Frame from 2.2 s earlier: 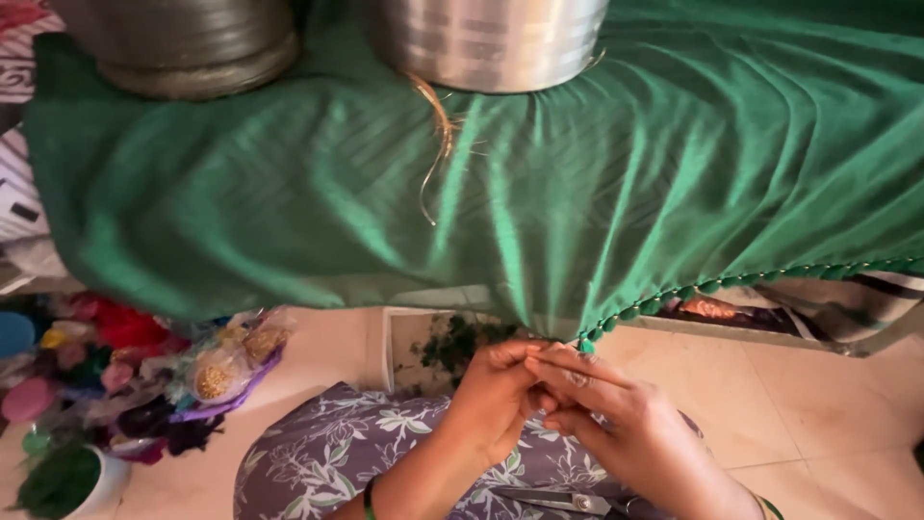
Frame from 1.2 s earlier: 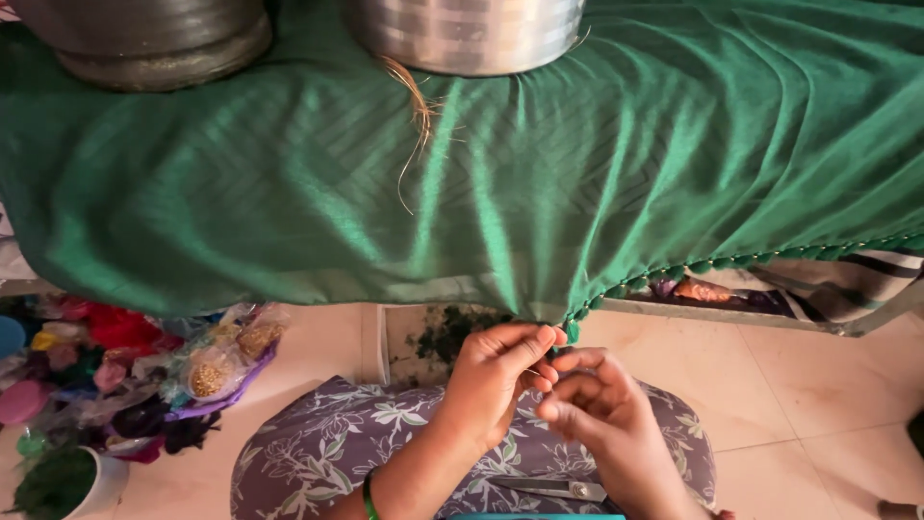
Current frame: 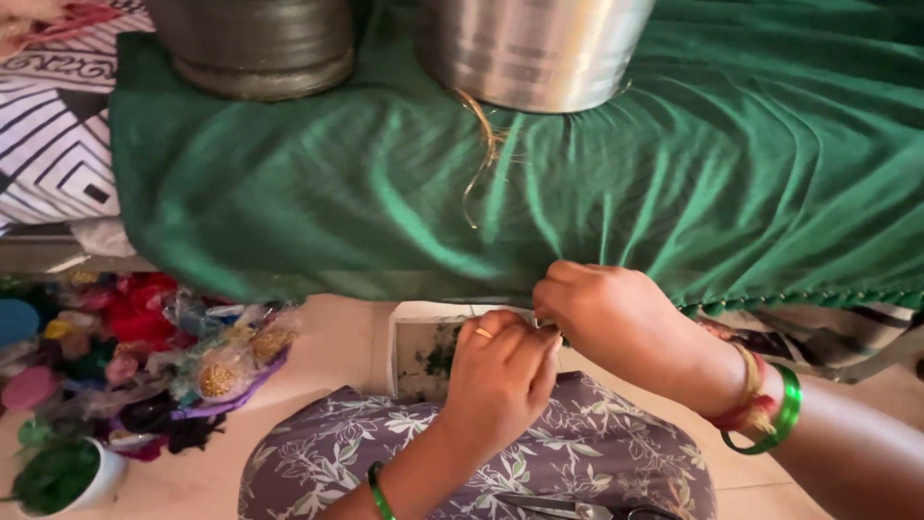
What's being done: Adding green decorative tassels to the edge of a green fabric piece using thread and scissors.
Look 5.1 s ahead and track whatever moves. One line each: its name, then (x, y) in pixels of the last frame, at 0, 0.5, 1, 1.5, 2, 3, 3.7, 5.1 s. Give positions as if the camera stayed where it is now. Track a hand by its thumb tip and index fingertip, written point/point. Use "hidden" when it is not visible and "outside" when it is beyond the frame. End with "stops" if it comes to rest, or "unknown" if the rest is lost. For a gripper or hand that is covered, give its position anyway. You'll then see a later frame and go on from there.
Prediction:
green thread bundle: hidden hidden hidden (540, 370) (556, 363) (596, 344) stops
gold thread strand: (539, 324) (567, 346) hidden hidden hidden (567, 330) hidden hidden
left hand: (554, 346)/(556, 330) (548, 350)/(551, 350) (553, 345)/(548, 340) (537, 353)/(535, 349) (530, 350)/(532, 346) (570, 341)/(559, 339) (582, 345)/(571, 346) (576, 365)/(574, 362)
right hand: (566, 324)/(563, 318) (591, 352)/(585, 334) (560, 334)/(553, 322) (597, 363)/(573, 337) (546, 337)/(541, 329) (584, 336)/(579, 342) (581, 334)/(581, 332) (607, 351)/(607, 340)

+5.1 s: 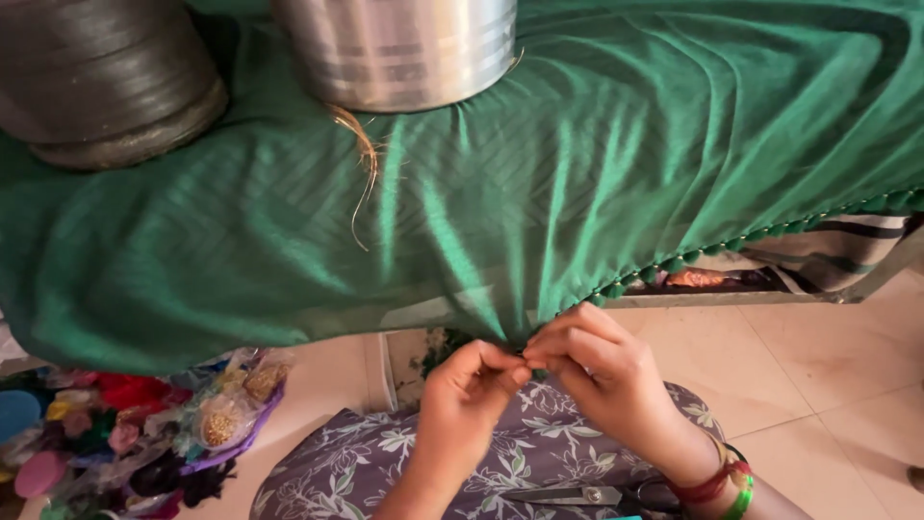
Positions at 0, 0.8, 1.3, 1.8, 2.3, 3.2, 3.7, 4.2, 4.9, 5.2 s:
left hand: (524, 376)/(520, 373) (511, 341)/(538, 298) (483, 367)/(492, 335) (487, 344)/(490, 322) (496, 371)/(499, 353) (489, 358)/(488, 347) (483, 332)/(477, 339) (521, 365)/(520, 348) (497, 354)/(492, 350) (511, 355)/(509, 354)
right hand: (545, 361)/(540, 350) (559, 355)/(547, 344) (535, 349)/(533, 337) (540, 349)/(537, 341) (546, 349)/(545, 341) (555, 360)/(542, 348) (553, 357)/(524, 344) (549, 370)/(540, 355) (522, 360)/(503, 331) (544, 356)/(531, 340)

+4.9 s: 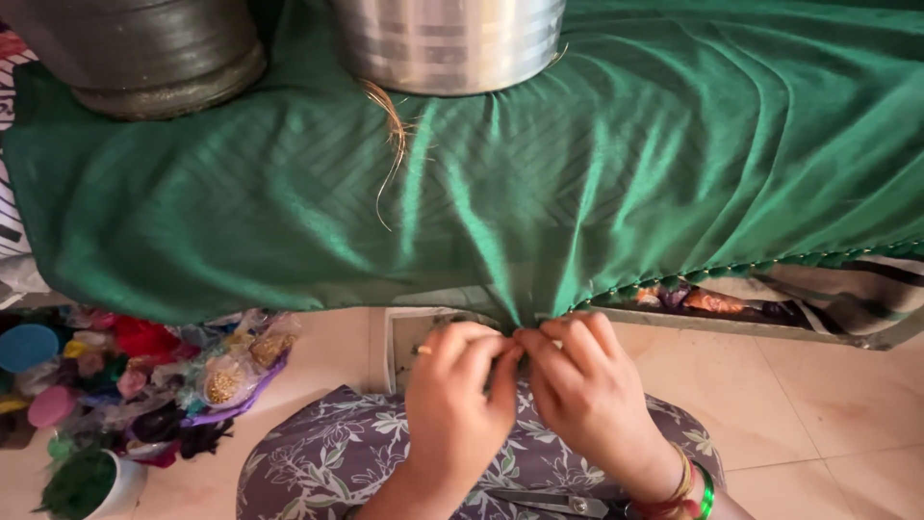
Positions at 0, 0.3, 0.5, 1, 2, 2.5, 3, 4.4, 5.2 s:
black-handled scissors: (585, 506) (585, 506) (585, 506) (585, 506) (585, 506) (656, 513) (616, 441) (564, 351) (595, 477)
green fabric with tassel edge: (446, 199) (448, 202) (449, 197) (442, 200) (460, 190) (440, 202) (443, 207) (454, 205) (459, 213)
green thread bundle: (532, 362) (532, 362) (532, 362) (532, 362) (531, 345) (509, 367) (506, 356) (490, 355) (461, 356)
gold thread strand: hidden hidden hidden (536, 341) (518, 330) (509, 336) (505, 339) hidden hidden
left hand: (511, 349)/(507, 345) (526, 352)/(523, 351) (537, 359)/(535, 351) (515, 323)/(510, 331) (519, 354)/(516, 352) (506, 350)/(504, 351) (492, 348)/(488, 352) (508, 339)/(523, 344) (464, 332)/(477, 335)
right hand: (536, 358)/(520, 328) (559, 357)/(548, 339) (556, 370)/(554, 347) (567, 344)/(575, 344) outside (709, 506)/(696, 508) (667, 506)/(657, 471) (614, 429)/(641, 364) (658, 516)/(646, 486)

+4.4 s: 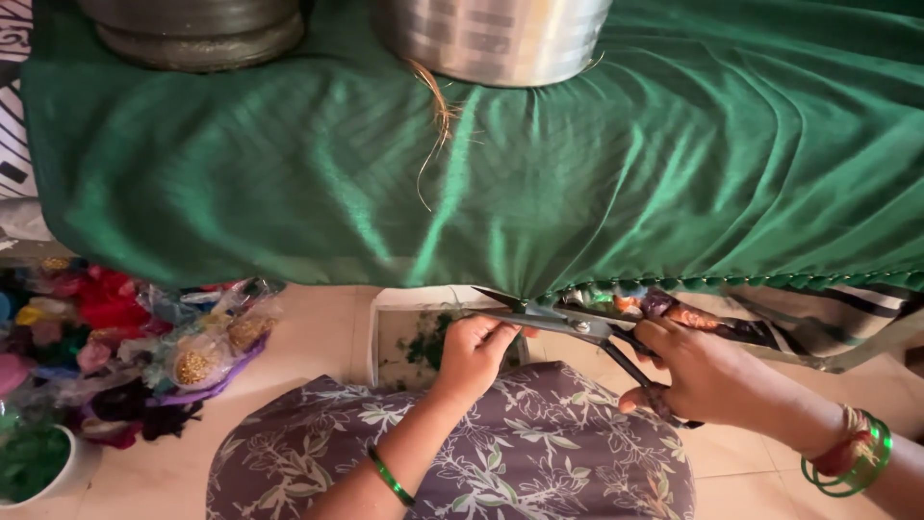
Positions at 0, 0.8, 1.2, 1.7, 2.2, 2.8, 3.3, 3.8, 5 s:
black-handled scissors: (589, 329) (588, 465) (571, 457) stops
green fabric with tassel edge: (482, 185) (487, 193) (487, 193) (496, 193) (498, 190) (515, 183) (513, 183) (518, 177) (512, 182)
green thread bundle: (517, 329) (482, 333) (490, 326) (572, 291) hidden hidden hidden hidden (571, 313)
sewing needle: hidden hidden hidden hidden (549, 356) hidden hidden (529, 335) hidden
left hand: (516, 324)/(530, 330) (470, 316)/(483, 319) (464, 314)/(478, 312) (542, 290)/(563, 311) (564, 322)/(584, 333) (529, 345)/(535, 348) (525, 353)/(524, 352) (534, 336)/(547, 349) (519, 332)/(528, 352)
right hand: (616, 414)/(644, 354) (643, 503)/(632, 476) (527, 341)/(501, 334) (598, 320)/(604, 314) (610, 336)/(613, 328) (561, 360)/(554, 356) (563, 366)/(550, 362) (545, 356)/(540, 359) (565, 331)/(571, 295)

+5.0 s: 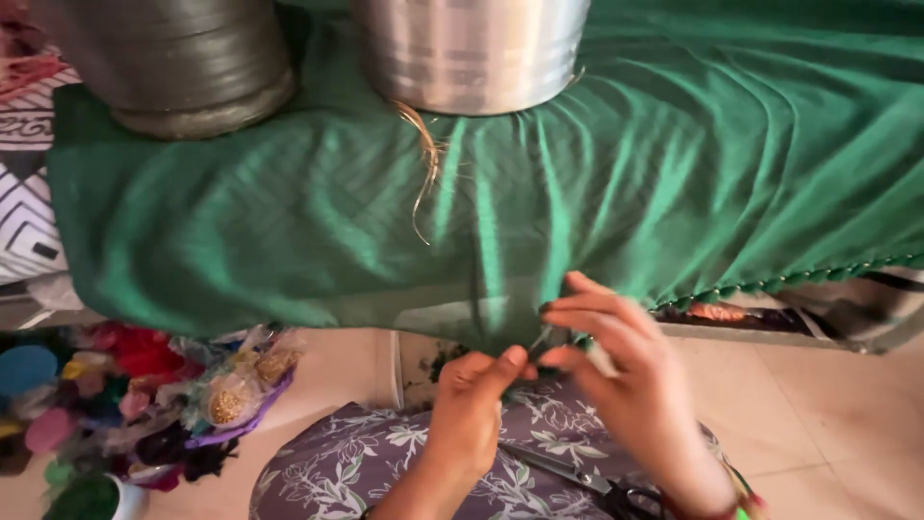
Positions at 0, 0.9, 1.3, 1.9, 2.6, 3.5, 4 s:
turquoise comb: hidden hidden hidden hidden (528, 510) (533, 399) (565, 391)
green fabric with tassel edge: (479, 217) (474, 219) (474, 221) (469, 217) (468, 211) (471, 197) (469, 201)
green thread bundle: (541, 344) (532, 375) (539, 352) (521, 369) hidden hidden (511, 348)
left hand: (513, 355)/(524, 375) (521, 352)/(530, 393) (521, 345)/(541, 363) (516, 363)/(534, 373) (535, 343)/(525, 362) (514, 318)/(513, 326) (515, 330)/(522, 341)
right hand: (553, 354)/(555, 318) (573, 354)/(570, 353) (615, 326)/(633, 317) (548, 447)/(543, 422) (547, 381)/(541, 376) (588, 417)/(579, 397) (667, 385)/(640, 364)

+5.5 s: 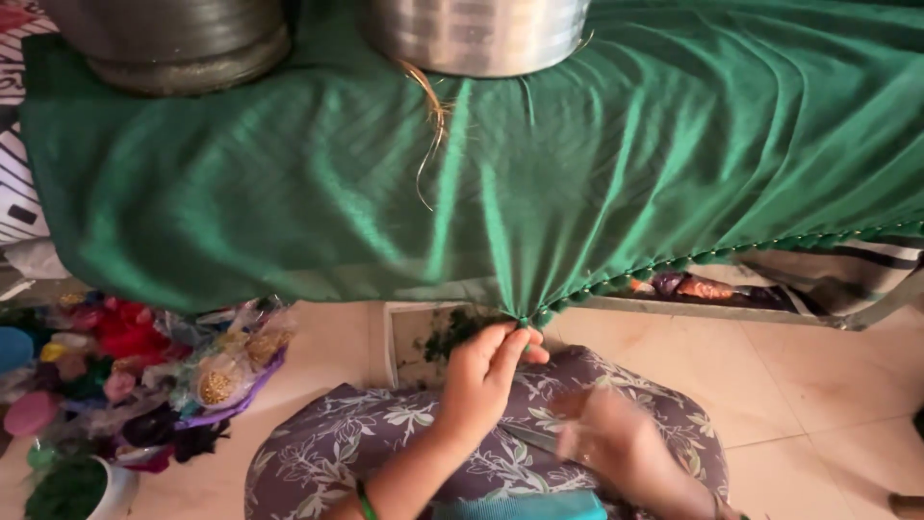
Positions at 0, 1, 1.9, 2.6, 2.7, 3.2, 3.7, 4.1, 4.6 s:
green thread bundle: (523, 326) hidden (533, 334) (539, 338) (540, 338) (545, 341) (532, 335) (521, 358) (529, 331)
gold thread strand: hidden hidden (544, 300) (533, 336) (531, 341) (523, 367) (513, 365) (530, 332) (493, 320)
left hand: (521, 334)/(533, 339) (528, 327)/(532, 326) (516, 315)/(527, 319) (539, 334)/(552, 341) (540, 332)/(554, 342) (533, 323)/(548, 327) (520, 315)/(533, 318) (525, 343)/(532, 341) (511, 331)/(518, 343)
right hand: (547, 474)/(539, 431) (479, 253)/(497, 241) (868, 382)/(844, 390) (538, 397)/(520, 342) (539, 398)/(523, 342) (550, 411)/(557, 359) (574, 385)/(566, 369) (565, 346)/(535, 327) (524, 324)/(489, 306)

